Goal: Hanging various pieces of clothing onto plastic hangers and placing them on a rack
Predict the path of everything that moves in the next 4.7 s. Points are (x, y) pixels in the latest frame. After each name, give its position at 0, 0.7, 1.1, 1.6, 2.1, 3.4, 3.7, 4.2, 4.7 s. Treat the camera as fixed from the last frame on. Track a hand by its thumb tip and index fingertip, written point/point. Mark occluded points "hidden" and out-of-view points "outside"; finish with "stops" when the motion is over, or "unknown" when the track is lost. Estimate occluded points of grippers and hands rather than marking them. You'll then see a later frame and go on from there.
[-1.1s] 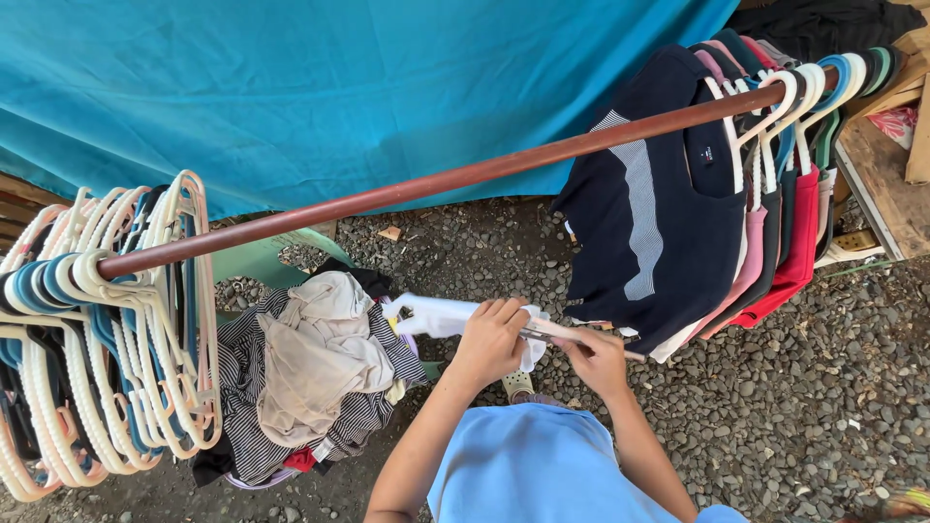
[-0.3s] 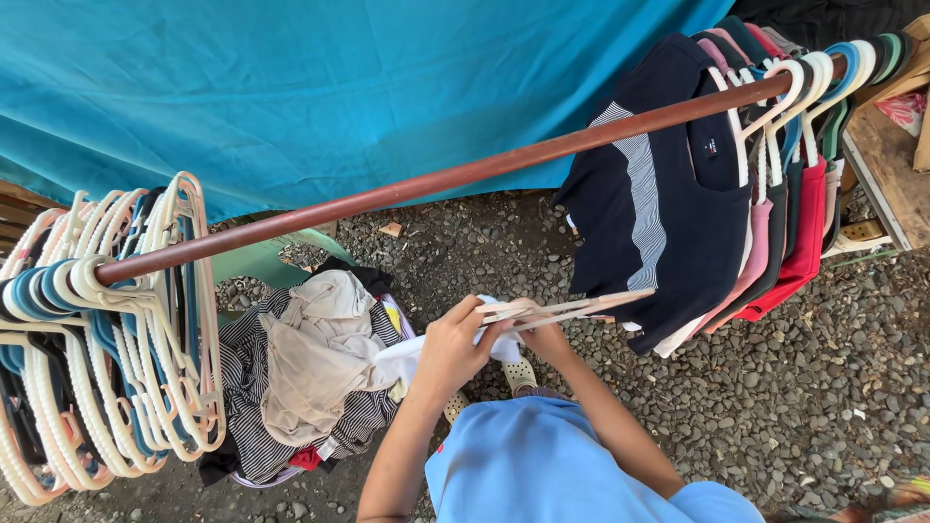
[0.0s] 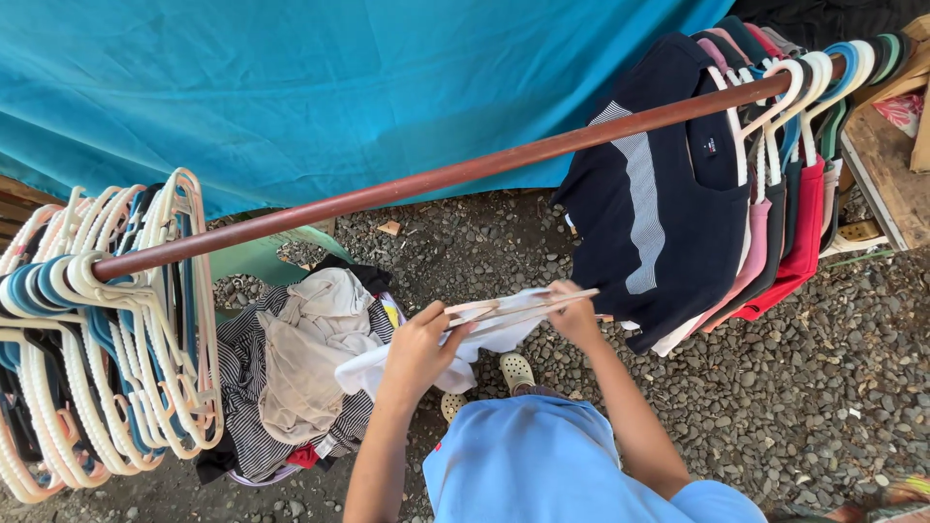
white shirt: (487, 331) (494, 320) (496, 316) (504, 303) (497, 318) (503, 311) (504, 309) (503, 312) (498, 315)
pale pink plastic hanger: (509, 309) (487, 309) (507, 296) (551, 277) (566, 278) (522, 280) (527, 283) (525, 279) (513, 290)
left hand: (468, 327)/(453, 330) (467, 324)/(449, 334) (467, 336)/(431, 287) (419, 311)/(381, 300) (355, 319)/(358, 316) (405, 320)/(413, 327) (434, 325)/(428, 308) (410, 315)/(417, 316) (398, 310)/(409, 311)
right hand: (545, 303)/(542, 293) (534, 302)/(527, 292) (546, 280)/(558, 283) (594, 266)/(606, 274) (611, 266)/(627, 272) (572, 266)/(584, 271) (578, 269)/(586, 274) (573, 266)/(585, 269) (566, 273)/(574, 275)

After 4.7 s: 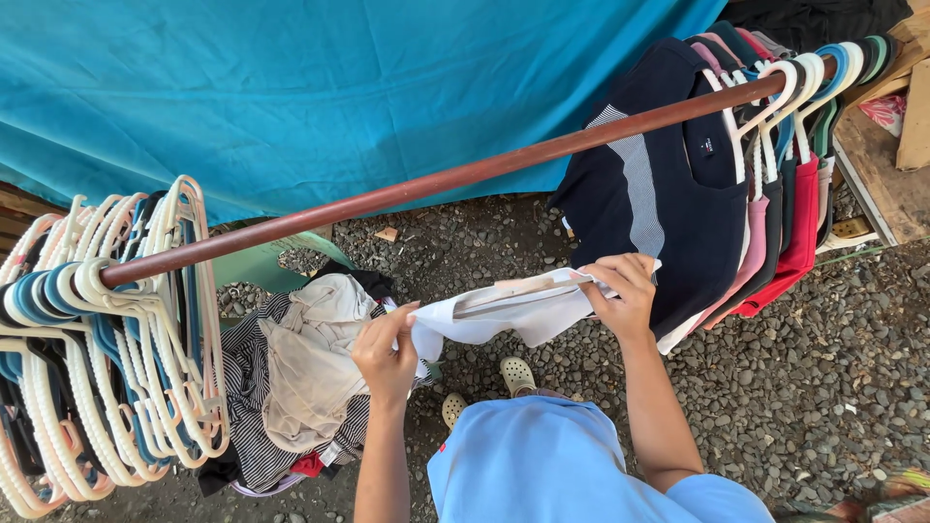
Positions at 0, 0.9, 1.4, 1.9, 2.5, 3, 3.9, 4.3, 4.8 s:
white shirt: (509, 314) (511, 312) (500, 312) (496, 312) (506, 307) (504, 311) (504, 269) (506, 245) (515, 247)
pale pink plastic hanger: (523, 289) (522, 283) (503, 287) (490, 291) (487, 290) (485, 290) (519, 200) (510, 189) (516, 179)
left hand: (409, 311)/(420, 312) (434, 299)/(443, 302) (448, 304)/(449, 305) (434, 296)/(435, 302) (433, 294)/(437, 297) (437, 293)/(440, 297) (425, 281)/(428, 262) (456, 290)/(465, 269) (502, 291)/(509, 273)
right hand: (574, 272)/(582, 273) (572, 273)/(580, 271) (554, 288)/(559, 269) (596, 275)/(595, 285) (579, 284)/(589, 249) (570, 291)/(569, 283) (587, 257)/(596, 261) (553, 256)/(564, 261) (555, 268)/(563, 269)

